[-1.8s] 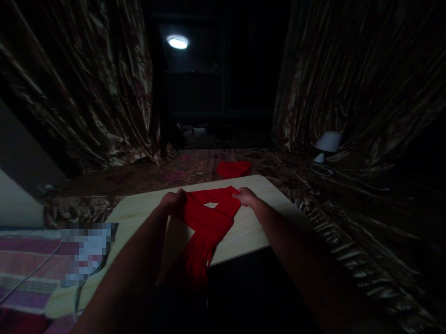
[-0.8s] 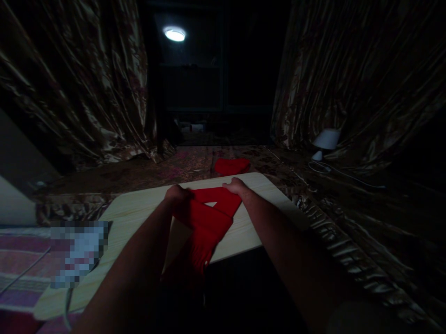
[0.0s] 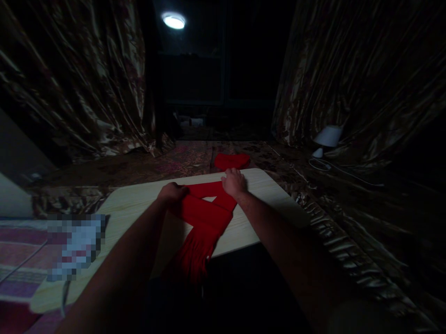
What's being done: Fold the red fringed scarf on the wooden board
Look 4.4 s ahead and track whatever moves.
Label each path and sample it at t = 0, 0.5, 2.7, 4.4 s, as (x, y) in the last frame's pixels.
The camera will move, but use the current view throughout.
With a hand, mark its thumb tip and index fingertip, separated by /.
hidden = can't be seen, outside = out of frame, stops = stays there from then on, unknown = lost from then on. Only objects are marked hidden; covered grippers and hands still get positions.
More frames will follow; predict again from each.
right hand: (222, 178)/(225, 175) (198, 209)/(202, 206) (227, 180)/(233, 182) (183, 207)/(186, 200)

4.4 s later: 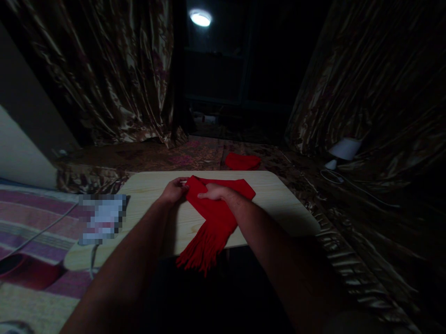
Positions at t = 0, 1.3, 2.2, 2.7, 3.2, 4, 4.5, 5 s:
red fringed scarf: (216, 212) (214, 206) (217, 211) (222, 206) (226, 206) (222, 209) stops
left hand: (193, 187)/(190, 180) (199, 195)/(201, 185) (213, 183)/(215, 179) (245, 185)/(240, 189) (249, 182)/(247, 187) (250, 191)/(244, 189) (252, 190)/(247, 188) (246, 194)/(241, 191)
right hand: (197, 198)/(199, 192) (218, 223)/(216, 223) (256, 186)/(254, 187) (254, 189)/(251, 188) (253, 188)/(249, 186) (250, 188)/(248, 188) stops

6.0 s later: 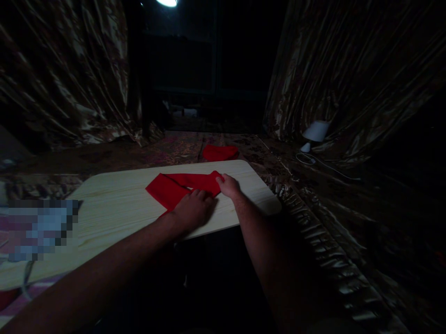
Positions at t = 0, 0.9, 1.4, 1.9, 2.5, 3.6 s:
red fringed scarf: (181, 195) (182, 199) (182, 199) (179, 201) (183, 199) (185, 203)
left hand: (210, 207)/(210, 203) (188, 224)/(185, 223) (182, 225)/(181, 228) (169, 230)/(169, 234) (184, 213)/(182, 197) (166, 177)/(160, 186)

